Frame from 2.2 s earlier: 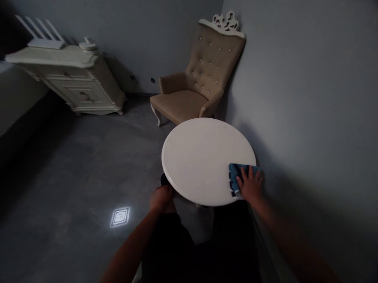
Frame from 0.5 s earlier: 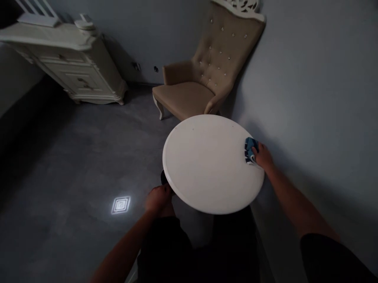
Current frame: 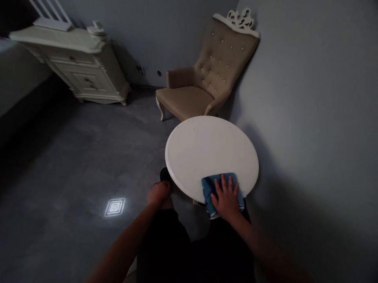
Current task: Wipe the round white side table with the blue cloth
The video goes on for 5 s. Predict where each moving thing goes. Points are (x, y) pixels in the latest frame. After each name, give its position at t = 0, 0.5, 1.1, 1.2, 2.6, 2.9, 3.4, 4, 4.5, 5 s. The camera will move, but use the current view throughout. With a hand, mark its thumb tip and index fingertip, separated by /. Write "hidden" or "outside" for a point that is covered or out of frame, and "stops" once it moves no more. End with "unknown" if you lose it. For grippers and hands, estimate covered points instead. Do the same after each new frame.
blue patterned cloth: (222, 193) (180, 151) (222, 131) (232, 137) (215, 133) (231, 151) (210, 170) (219, 140) (215, 165) (207, 160)
right hand: (212, 193)/(214, 179) (168, 151)/(170, 141) (215, 126)/(220, 122) (226, 132)/(230, 128) (208, 128)/(211, 123) (225, 147)/(228, 140) (199, 169)/(200, 157) (212, 136)/(215, 130) (207, 163)/(209, 152) (197, 159)/(200, 149)

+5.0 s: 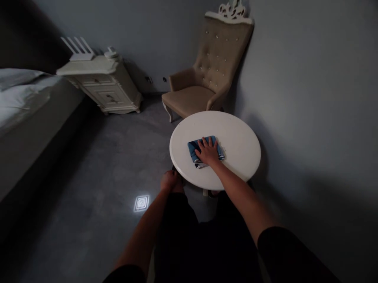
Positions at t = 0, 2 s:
blue patterned cloth: (206, 151) (229, 149)
right hand: (196, 150)/(199, 141) (220, 146)/(224, 138)

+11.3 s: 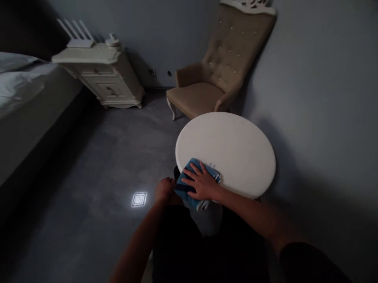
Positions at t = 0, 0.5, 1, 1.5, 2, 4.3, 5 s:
blue patterned cloth: (196, 184) (261, 179) (250, 128) (199, 123) (193, 180) (247, 194) (246, 126)
right hand: (187, 193)/(181, 180) (258, 176)/(257, 164) (249, 121)/(254, 122) (188, 119)/(191, 117) (184, 191)/(178, 177) (238, 195)/(234, 179) (241, 119)/(247, 116)

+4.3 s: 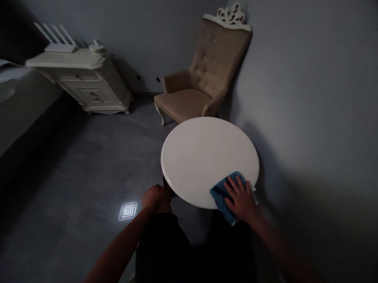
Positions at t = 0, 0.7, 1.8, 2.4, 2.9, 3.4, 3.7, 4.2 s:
blue patterned cloth: (233, 197) (231, 130) (225, 196) (237, 134) (181, 135) (208, 192) (244, 171) (217, 128)
right hand: (225, 198)/(220, 183) (226, 124)/(231, 121) (215, 199)/(208, 183) (230, 127)/(235, 124) (171, 133)/(174, 125) (197, 197)/(192, 179) (238, 167)/(237, 156) (209, 123)/(214, 119)

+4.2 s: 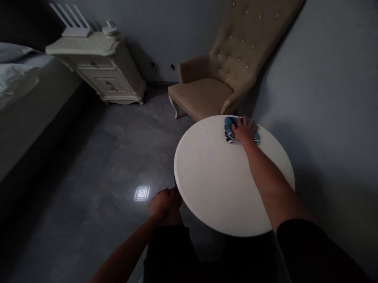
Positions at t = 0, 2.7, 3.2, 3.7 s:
blue patterned cloth: (241, 130) (247, 205) (221, 220) (182, 166)
left hand: (172, 191)/(171, 198) (186, 219)/(181, 212) (172, 214)/(170, 211) unknown
right hand: (233, 123)/(239, 118) (235, 201)/(238, 185) (208, 238)/(196, 218) (167, 172)/(167, 166)

